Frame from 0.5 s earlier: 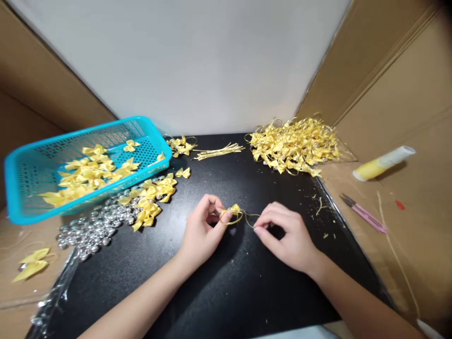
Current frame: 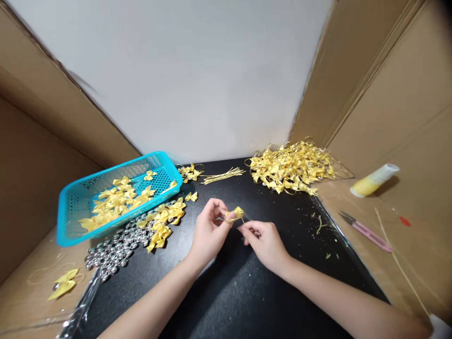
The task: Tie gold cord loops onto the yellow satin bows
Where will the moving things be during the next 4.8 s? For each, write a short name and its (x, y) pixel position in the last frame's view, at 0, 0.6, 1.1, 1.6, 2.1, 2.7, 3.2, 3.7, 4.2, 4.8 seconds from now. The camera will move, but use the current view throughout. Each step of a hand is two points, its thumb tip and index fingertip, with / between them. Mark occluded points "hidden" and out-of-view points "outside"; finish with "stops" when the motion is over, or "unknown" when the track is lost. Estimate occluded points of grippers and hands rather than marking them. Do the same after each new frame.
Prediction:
yellow satin bow: (237, 213) (223, 204) (223, 206) (229, 212) (224, 208) (243, 224) (247, 231) stops
long gold cord: (245, 222) (263, 223) (274, 210) (261, 236) (231, 257) (245, 264) (248, 254) stops
left hand: (236, 212)/(225, 213) (223, 204)/(213, 205) (222, 208)/(214, 207) (228, 214)/(226, 213) (223, 211)/(218, 208) (241, 226)/(241, 227) (245, 231)/(246, 229) (247, 232)/(248, 230) stops
right hand: (240, 225)/(238, 237) (302, 245)/(298, 245) (346, 215)/(345, 209) (293, 222)/(300, 216) outside (252, 231)/(253, 241) (256, 233)/(257, 244) (255, 234)/(254, 243) stops

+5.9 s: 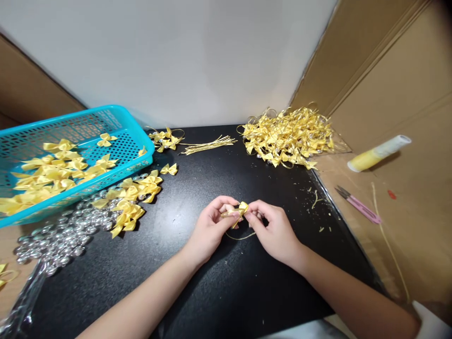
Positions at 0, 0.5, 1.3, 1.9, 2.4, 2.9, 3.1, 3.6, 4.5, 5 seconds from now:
yellow satin bow: (242, 209) (239, 209) (232, 202) (225, 195) (241, 207) (245, 212) stops
long gold cord: (242, 237) (246, 219) (274, 197) (318, 181) (256, 199) (259, 198) stops
left hand: (242, 214)/(236, 207) (238, 214)/(234, 215) (231, 204)/(224, 206) (227, 198)/(221, 201) (242, 215)/(240, 209) (245, 219)/(241, 217) (243, 216)/(241, 218) (242, 218)/(235, 220) (241, 218)/(239, 223) (241, 215)/(238, 217)
right hand: (247, 213)/(245, 220) (248, 212)/(245, 211) (323, 193)/(328, 197) unknown

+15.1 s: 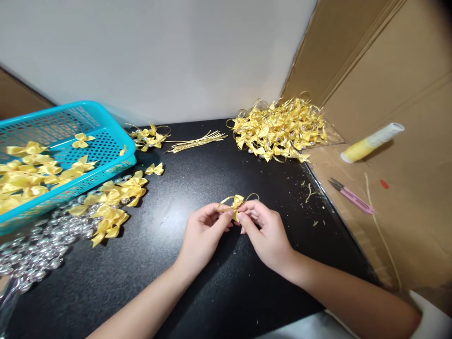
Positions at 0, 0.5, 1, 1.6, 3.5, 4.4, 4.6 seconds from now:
long gold cord: (253, 195) (250, 197) (248, 198) (254, 206) (322, 171) (253, 218) (254, 218)
left hand: (235, 213)/(235, 218) (234, 214)/(232, 223) (233, 217)/(232, 226) (231, 214)/(230, 224) (228, 210)/(222, 219) (237, 218)/(235, 225) (238, 219)/(236, 227)
right hand: (239, 214)/(237, 217) (240, 214)/(238, 222) (244, 213)/(237, 211) (273, 201)/(268, 208) unknown

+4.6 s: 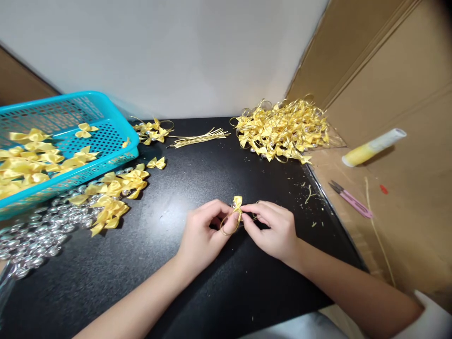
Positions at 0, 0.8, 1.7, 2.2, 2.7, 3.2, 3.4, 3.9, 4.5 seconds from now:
yellow satin bow: (237, 206) (235, 207) (239, 207) (238, 212) (241, 212) (239, 209) (239, 211) (231, 209) (211, 194)
long gold cord: (254, 216) (253, 218) (256, 217) (256, 218) (255, 217) (247, 224) (246, 224) (249, 217) (268, 187)
left hand: (238, 215)/(236, 223) (237, 215)/(237, 223) (240, 216)/(240, 224) (243, 221)/(242, 229) (239, 218)/(236, 228) (240, 216)/(238, 227) (239, 217)/(237, 228) (231, 213)/(228, 223) (209, 196)/(204, 208)
right hand: (245, 214)/(238, 213) (243, 219)/(238, 212) (245, 214)/(243, 212) (247, 214)/(243, 217) (249, 212)/(245, 214) (246, 210)/(242, 213) (247, 210)/(241, 213) (242, 219)/(240, 200) (350, 172)/(355, 166)

